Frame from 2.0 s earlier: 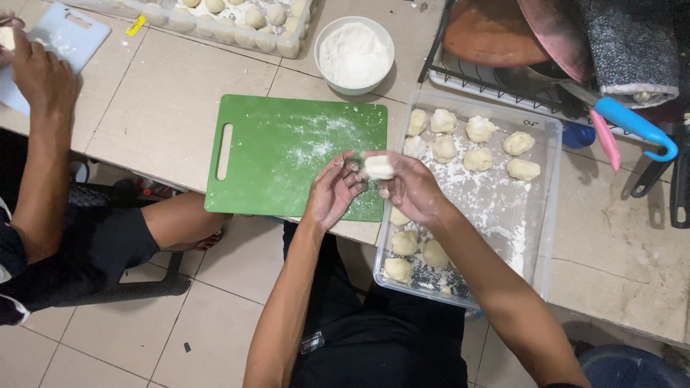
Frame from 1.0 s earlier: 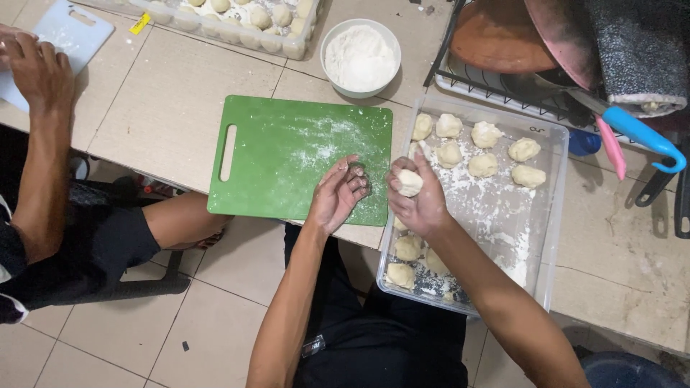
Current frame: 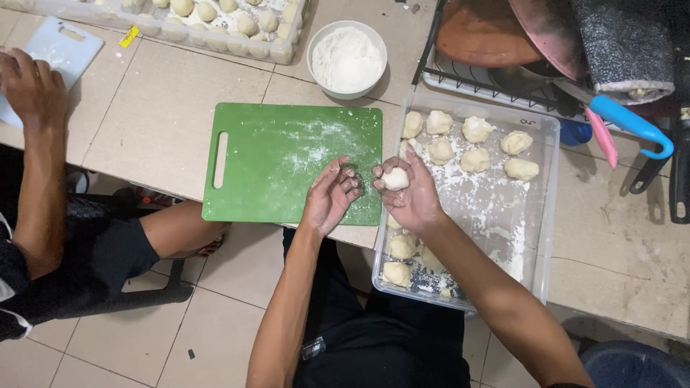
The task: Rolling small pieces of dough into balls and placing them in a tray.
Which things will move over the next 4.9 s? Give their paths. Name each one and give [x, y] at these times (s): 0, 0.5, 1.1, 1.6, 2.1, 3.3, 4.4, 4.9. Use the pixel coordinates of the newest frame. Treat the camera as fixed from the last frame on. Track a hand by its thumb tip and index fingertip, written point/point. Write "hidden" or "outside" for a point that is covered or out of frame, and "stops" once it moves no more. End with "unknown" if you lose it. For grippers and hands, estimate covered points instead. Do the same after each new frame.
small pale dough ball: [396, 179] [375, 180] [394, 209] [380, 190] [396, 201] [397, 179] [400, 197] [382, 183]
right hand: [410, 150]/[390, 171] [382, 168]/[364, 164] [391, 162]/[398, 198] [386, 165]/[372, 179] [391, 161]/[394, 188] [405, 153]/[390, 168] [398, 157]/[402, 188] [390, 162]/[374, 165]

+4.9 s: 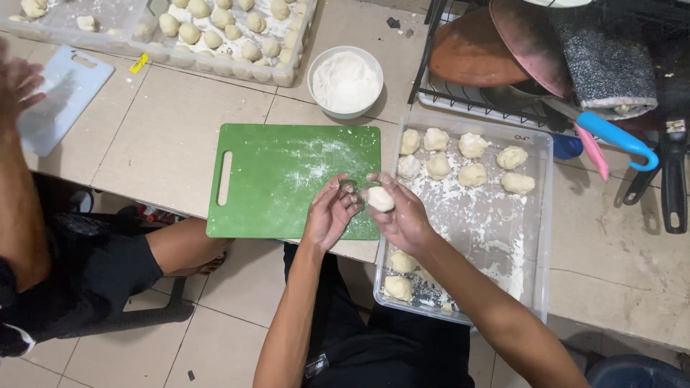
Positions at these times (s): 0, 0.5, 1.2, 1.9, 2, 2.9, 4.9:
small pale dough ball: [379, 198] [402, 219] [389, 213] [383, 213] [375, 220] [357, 263] hidden
left hand: [338, 186]/[345, 175] [337, 186]/[345, 176] [337, 187]/[345, 176] [343, 192]/[350, 177] [349, 202]/[355, 185] [355, 211]/[377, 198] [350, 238]/[392, 209]
right hand: [387, 178]/[371, 181] [396, 174]/[406, 208] [379, 193]/[370, 179] [383, 192]/[373, 170] [379, 200]/[365, 179] [342, 277]/[328, 228] [347, 294]/[332, 245]

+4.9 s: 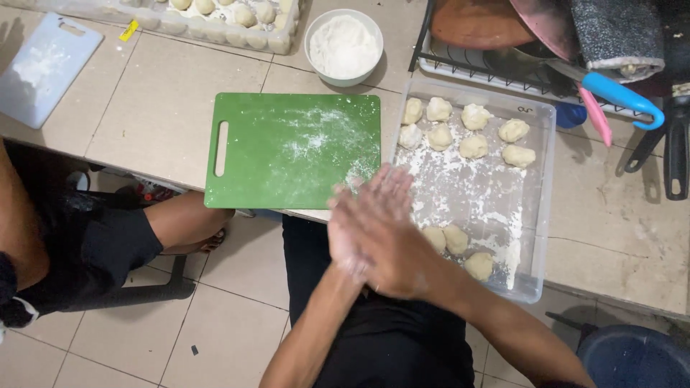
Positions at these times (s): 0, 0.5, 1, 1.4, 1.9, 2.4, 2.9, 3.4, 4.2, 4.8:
left hand: [353, 198]/[395, 170] [372, 197]/[411, 174] [380, 212]/[427, 193] [395, 209]/[428, 194] [386, 199]/[417, 190] [387, 205]/[405, 177] [367, 191]/[395, 166] [366, 203]/[417, 182] [362, 185]/[403, 174] [329, 273]/[314, 208]
right hand: [350, 252]/[335, 204] [354, 241]/[354, 182] [355, 246]/[350, 178] [366, 227]/[372, 154] [350, 246]/[337, 197] [358, 241]/[346, 196] [351, 228]/[354, 165] [337, 255]/[326, 200] [337, 270]/[329, 210] [351, 236]/[348, 178]

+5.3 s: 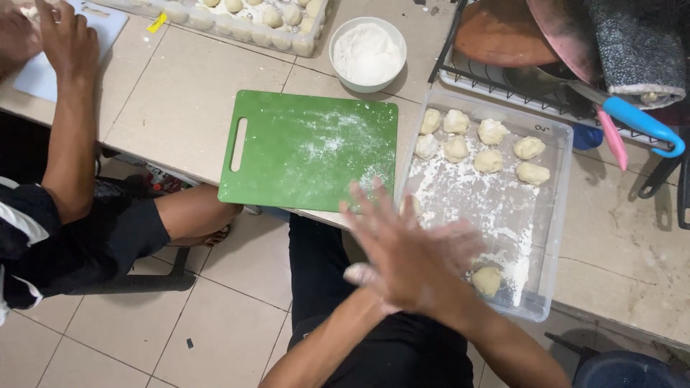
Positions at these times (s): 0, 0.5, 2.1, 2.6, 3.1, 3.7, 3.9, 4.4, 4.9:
small pale dough ball: hidden hidden hidden [329, 167] [334, 145] [347, 133] [341, 137] [326, 149] [325, 134]
left hand: [331, 286]/[321, 218] [339, 272]/[334, 214] [374, 258]/[369, 203] [325, 137]/[326, 156] [330, 123]/[344, 123] [343, 129]/[351, 116] [341, 119]/[355, 123] [326, 118]/[324, 140] [322, 115]/[333, 126]
right hand: [353, 262]/[350, 194] [351, 262]/[346, 212] [358, 229]/[363, 176] [371, 226]/[364, 185] [350, 253]/[353, 240] [350, 253]/[356, 243] [350, 253]/[356, 243] stops

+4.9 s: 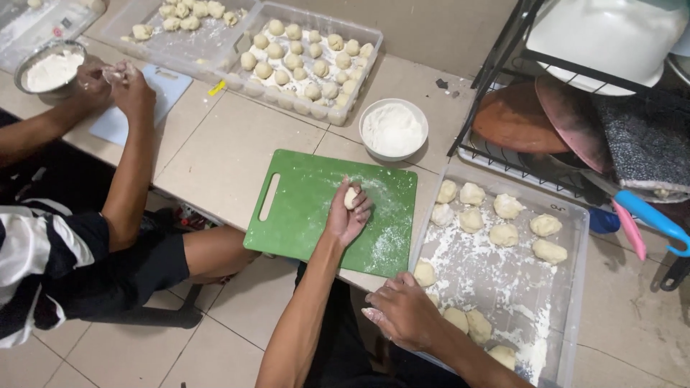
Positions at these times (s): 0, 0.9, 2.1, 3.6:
small pale dough ball: [351, 197] [383, 242] [385, 245] [386, 236]
left hand: [350, 180]/[359, 191] [380, 246]/[388, 230] [378, 247]/[381, 234] [372, 246]/[379, 232]
right hand: [369, 314]/[368, 300] [386, 253]/[379, 235] [388, 251]/[384, 234] [388, 243]/[382, 228]

